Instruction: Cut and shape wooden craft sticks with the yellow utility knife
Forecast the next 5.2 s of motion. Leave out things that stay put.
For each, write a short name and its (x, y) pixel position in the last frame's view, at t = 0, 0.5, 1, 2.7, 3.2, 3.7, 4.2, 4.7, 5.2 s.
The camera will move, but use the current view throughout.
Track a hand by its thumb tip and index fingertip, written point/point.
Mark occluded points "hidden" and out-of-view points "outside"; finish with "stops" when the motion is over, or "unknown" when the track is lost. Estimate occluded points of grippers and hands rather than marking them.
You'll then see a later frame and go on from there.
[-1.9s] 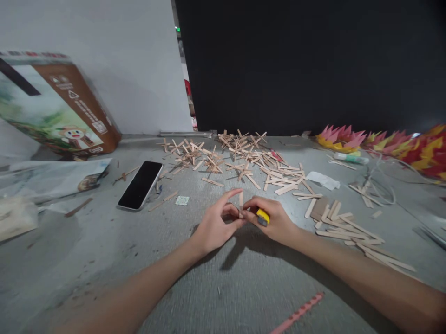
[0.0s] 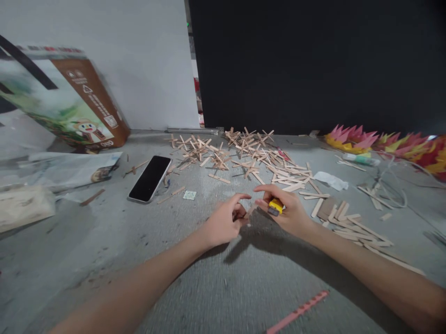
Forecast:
yellow utility knife: (275, 207) (264, 220) (279, 193) (264, 212) (255, 212) (256, 214) (256, 214) (268, 203) (278, 206)
wooden craft stick: (250, 211) (246, 216) (258, 225) (250, 220) (251, 220) (250, 220) (253, 222) (252, 219) (248, 215)
left hand: (249, 222)/(254, 201) (245, 210)/(247, 212) (258, 225)/(252, 217) (263, 235)/(254, 206) (263, 233)/(256, 212) (263, 228)/(256, 211) (265, 236)/(255, 208) (266, 236)/(253, 211) (260, 231)/(249, 203)
right hand: (259, 202)/(256, 194) (260, 221)/(269, 227) (276, 197)/(272, 190) (273, 210)/(271, 216) (271, 207)/(276, 214) (268, 213)/(275, 217) (266, 215)/(275, 220) (266, 208)/(270, 214) (269, 207)/(263, 205)

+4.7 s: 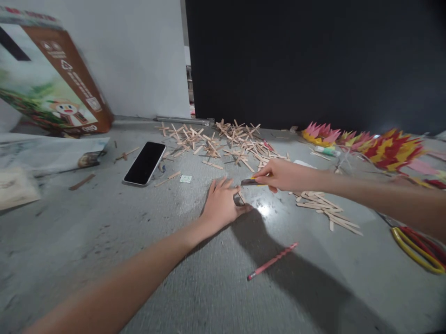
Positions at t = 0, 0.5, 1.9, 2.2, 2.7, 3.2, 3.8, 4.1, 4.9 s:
yellow utility knife: (256, 181) (264, 183) (265, 172) (256, 176) (250, 187) (252, 198) (254, 203) (254, 202) (258, 188)
wooden craft stick: (242, 197) (239, 194) (240, 185) (229, 176) (227, 176) (230, 174) (232, 177) (233, 176) (227, 172)
left hand: (254, 208)/(242, 191) (249, 206)/(240, 184) (247, 198)/(239, 174) (238, 185)/(224, 167) (227, 173)/(223, 177) (227, 173)/(223, 179) (229, 176)/(225, 182) (229, 174)/(225, 181) (225, 171)/(223, 177)
right hand: (255, 184)/(257, 190) (257, 184)/(252, 184) (253, 175)/(254, 182) (254, 179)/(250, 174) (248, 188)/(249, 195) (247, 189)/(245, 197) (246, 189)/(244, 197) (247, 188)/(245, 196) (257, 180)/(251, 184)

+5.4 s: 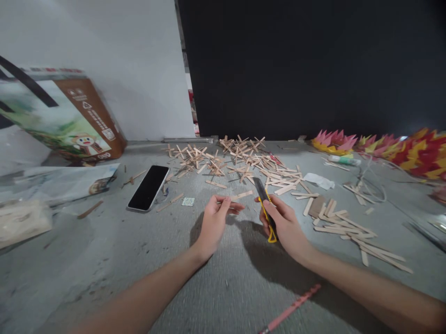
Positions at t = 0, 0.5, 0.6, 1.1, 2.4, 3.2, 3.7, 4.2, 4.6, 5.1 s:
yellow utility knife: (266, 208) (263, 205) (262, 205) (259, 207) stops
wooden craft stick: (240, 196) (239, 205) (239, 206) (231, 195) (246, 199) stops
left hand: (231, 196)/(229, 202) (237, 199)/(235, 206) (242, 202)/(239, 208) (243, 201)/(240, 208) (241, 204)/(244, 212) (244, 205)/(246, 215) stops
right hand: (263, 200)/(261, 208) (253, 208)/(261, 217) (252, 209)/(260, 219) (253, 212)/(252, 215) (262, 211)/(248, 203) stops

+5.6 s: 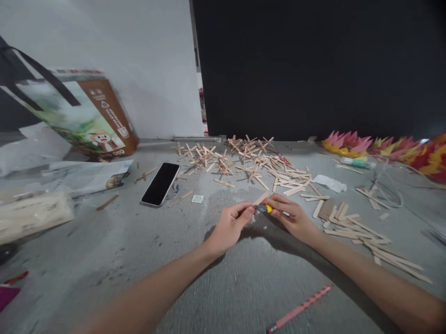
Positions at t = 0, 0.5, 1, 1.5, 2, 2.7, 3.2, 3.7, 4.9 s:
yellow utility knife: (267, 208) (268, 204) (270, 201) (265, 205) (264, 209) (265, 215) (273, 219) (269, 217) (266, 226)
wooden craft stick: (259, 200) (247, 192) (240, 190) (244, 191) (247, 190) (249, 194) (242, 191) (247, 192) (247, 196)
left hand: (255, 206)/(258, 217) (247, 199)/(249, 207) (245, 197)/(246, 197) (246, 198)/(242, 203) (247, 199)/(244, 206) (249, 202)/(246, 209) (244, 198)/(242, 204) (248, 199)/(246, 202) (245, 203)/(243, 208)
right hand: (270, 212)/(258, 205) (273, 206)/(261, 200) (274, 205)/(263, 197) (269, 207)/(260, 202) (266, 210)/(256, 202) (265, 215)/(255, 208) (265, 206)/(254, 210) (265, 210)/(254, 207) (261, 219)/(254, 222)

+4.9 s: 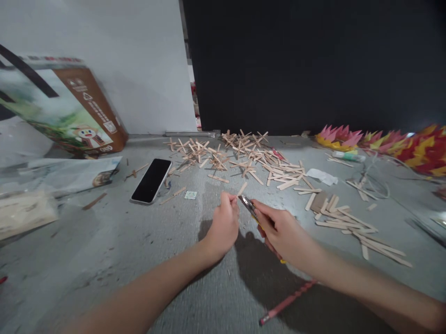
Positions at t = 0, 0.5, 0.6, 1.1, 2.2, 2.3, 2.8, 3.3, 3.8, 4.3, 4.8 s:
yellow utility knife: (259, 221) (262, 229) (262, 229) (277, 188) (278, 191) (278, 191) (267, 199) (263, 201) (275, 190) (268, 194) (263, 199)
wooden craft stick: (240, 191) (240, 190) (238, 188) (247, 191) (248, 196) (248, 195) (241, 200) (236, 193) (245, 190) (241, 197) (239, 195)
left hand: (238, 198)/(237, 203) (237, 196)/(236, 202) (234, 192)/(233, 199) (243, 194)/(241, 201) (234, 190)/(231, 195) (235, 190)/(234, 196) (230, 187)/(233, 200) (249, 199)/(248, 205) (249, 201)/(246, 210) (240, 193)/(241, 204) (249, 201)/(238, 187)
right hand: (254, 213)/(247, 217) (251, 209)/(246, 220) (252, 208)/(244, 217) (262, 193)/(260, 190) (261, 194)/(266, 198) (262, 193)/(267, 198) (254, 202)/(260, 207) (252, 205)/(257, 214) (262, 192)/(262, 192) (254, 198)/(259, 204) (252, 204)/(255, 210)

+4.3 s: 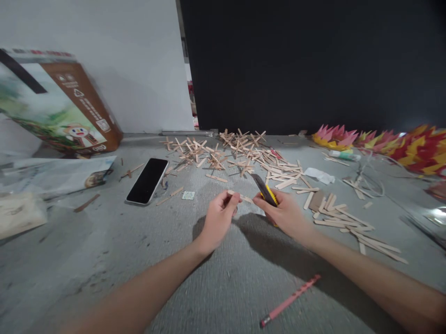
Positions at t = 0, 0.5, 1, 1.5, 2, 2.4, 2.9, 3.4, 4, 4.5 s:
yellow utility knife: (267, 194) (262, 199) (276, 194) (278, 211) (272, 212) (272, 214) (272, 216) (270, 214) stops
wooden craft stick: (240, 197) (238, 195) (255, 225) stops
left hand: (239, 192)/(240, 204) (248, 201)/(237, 187) (258, 226)/(254, 210) (268, 237)/(255, 215) (264, 236)/(253, 213) stops
right hand: (254, 198)/(258, 203) (251, 204)/(255, 210) (270, 200)/(266, 197) (278, 210)/(265, 210) (273, 214)/(259, 213) (274, 215)/(260, 216) (273, 217)/(264, 222) stops

